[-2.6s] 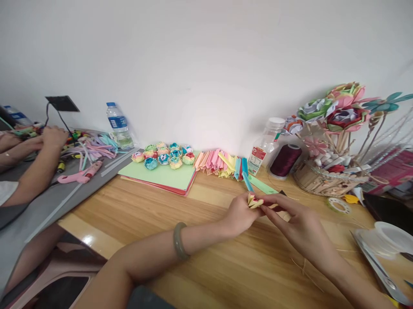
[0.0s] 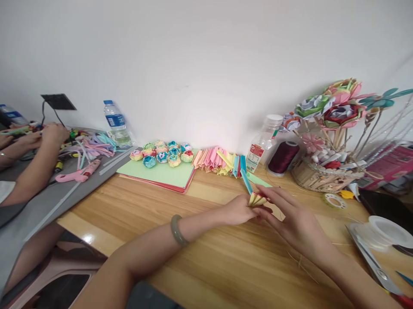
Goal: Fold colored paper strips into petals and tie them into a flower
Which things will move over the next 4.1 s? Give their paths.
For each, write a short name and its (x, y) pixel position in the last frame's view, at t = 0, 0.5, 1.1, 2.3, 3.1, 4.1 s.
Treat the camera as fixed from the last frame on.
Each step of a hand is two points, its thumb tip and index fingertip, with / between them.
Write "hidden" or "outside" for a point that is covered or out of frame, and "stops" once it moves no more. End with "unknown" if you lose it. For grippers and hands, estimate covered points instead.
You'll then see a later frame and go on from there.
bundle of folded yellow and pink paper petals: (257, 200) (256, 198) (254, 195) (254, 200) hidden (257, 211)
right hand: (261, 208)/(257, 185) (265, 220)/(281, 176) (262, 204)/(260, 186) (260, 203)/(253, 192) (258, 203)/(249, 194) (268, 216)/(254, 202)

